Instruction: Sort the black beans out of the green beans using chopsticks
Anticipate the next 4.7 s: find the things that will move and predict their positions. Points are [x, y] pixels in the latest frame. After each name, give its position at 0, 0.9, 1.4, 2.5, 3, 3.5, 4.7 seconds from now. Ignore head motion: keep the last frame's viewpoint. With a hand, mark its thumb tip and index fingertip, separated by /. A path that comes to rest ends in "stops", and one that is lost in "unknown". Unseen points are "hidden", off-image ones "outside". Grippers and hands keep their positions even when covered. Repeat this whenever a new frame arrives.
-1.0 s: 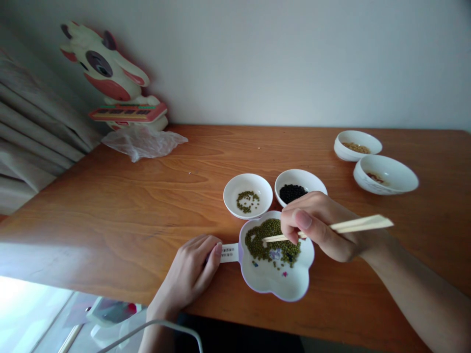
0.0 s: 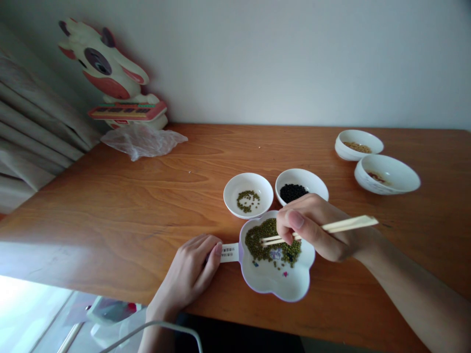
pair of wooden chopsticks: [322, 230] [346, 205] [331, 231] [304, 252] hidden hidden [332, 235]
left hand: [222, 248]/[216, 264] [222, 248]/[219, 261] [221, 247]/[220, 261] [222, 246]/[219, 260] [221, 245]/[218, 259] [231, 262]/[224, 254] [236, 261]/[222, 258]
right hand: [289, 223]/[297, 246] [361, 172]/[315, 210] [294, 223]/[305, 243] [272, 234]/[287, 259] unknown

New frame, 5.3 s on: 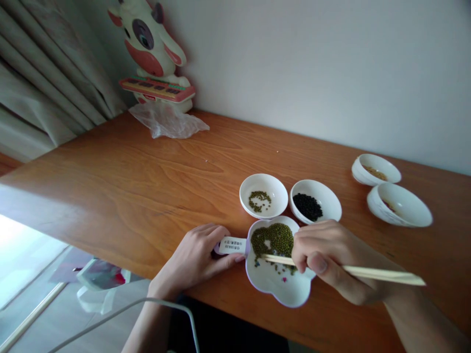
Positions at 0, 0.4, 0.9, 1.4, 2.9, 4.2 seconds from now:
pair of wooden chopsticks: [341, 269] [334, 280] [334, 276] [350, 265] [349, 240] [345, 244]
right hand: [309, 265]/[308, 281] [296, 275]/[304, 288] [300, 272]/[310, 289] [313, 257]/[325, 282] [321, 223]/[313, 249] [313, 227]/[310, 250]

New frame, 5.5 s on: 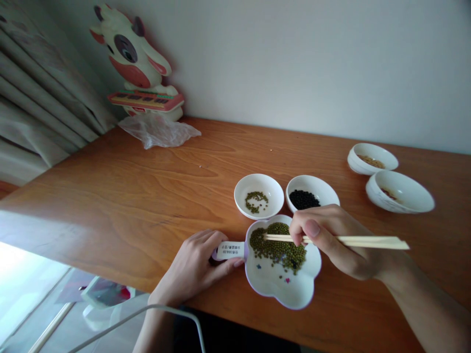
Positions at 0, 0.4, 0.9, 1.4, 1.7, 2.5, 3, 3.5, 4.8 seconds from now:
pair of wooden chopsticks: [336, 240] [336, 242] [338, 241] [336, 243] [335, 243] [345, 242] [325, 226] [315, 236] [313, 238]
right hand: [303, 226]/[305, 250] [308, 228]/[304, 252] [310, 224]/[307, 251] [317, 229]/[304, 252] [316, 229]/[304, 253] [325, 221]/[311, 253] [290, 208]/[295, 243] [285, 223]/[291, 249] [284, 223]/[287, 250]

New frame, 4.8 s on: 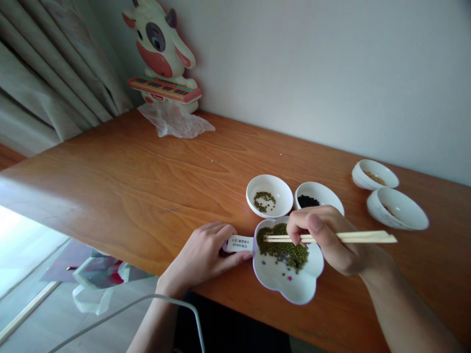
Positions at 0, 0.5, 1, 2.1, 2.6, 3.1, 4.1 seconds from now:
pair of wooden chopsticks: [330, 237] [335, 234] [335, 233] [333, 235] [343, 235] [338, 236] [331, 238]
right hand: [307, 221]/[300, 247] [316, 217]/[309, 247] [314, 216]/[307, 246] [311, 218]/[304, 245] [320, 217]/[310, 246] [318, 220]/[306, 248] [307, 221]/[301, 246]

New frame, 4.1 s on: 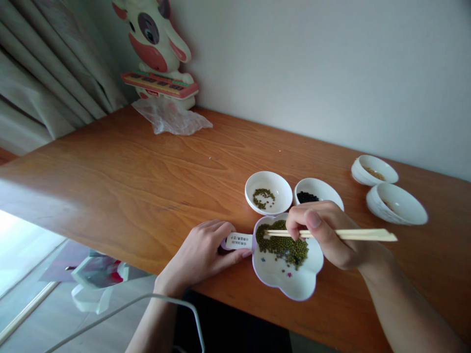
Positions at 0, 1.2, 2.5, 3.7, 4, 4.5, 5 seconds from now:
right hand: [307, 218]/[300, 243] [306, 224]/[301, 247] [303, 220]/[301, 244] [301, 220]/[299, 244] [307, 219]/[303, 244] [315, 214]/[312, 243] [306, 215]/[307, 243]

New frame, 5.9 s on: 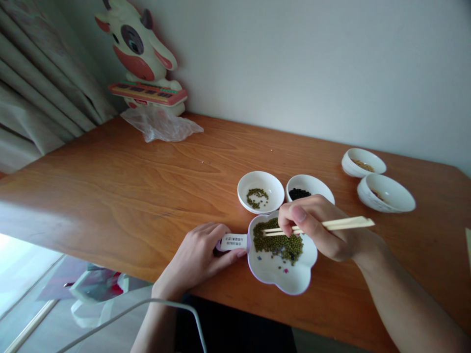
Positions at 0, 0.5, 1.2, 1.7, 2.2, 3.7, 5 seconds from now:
pair of wooden chopsticks: [319, 227] [323, 226] [325, 224] [323, 227] [321, 226] [328, 211] [322, 207]
right hand: [290, 214]/[293, 239] [295, 210]/[298, 239] [294, 211]/[300, 238] [291, 212]/[296, 238] [290, 213]/[296, 238] [302, 197]/[310, 227] [297, 193]/[306, 224]

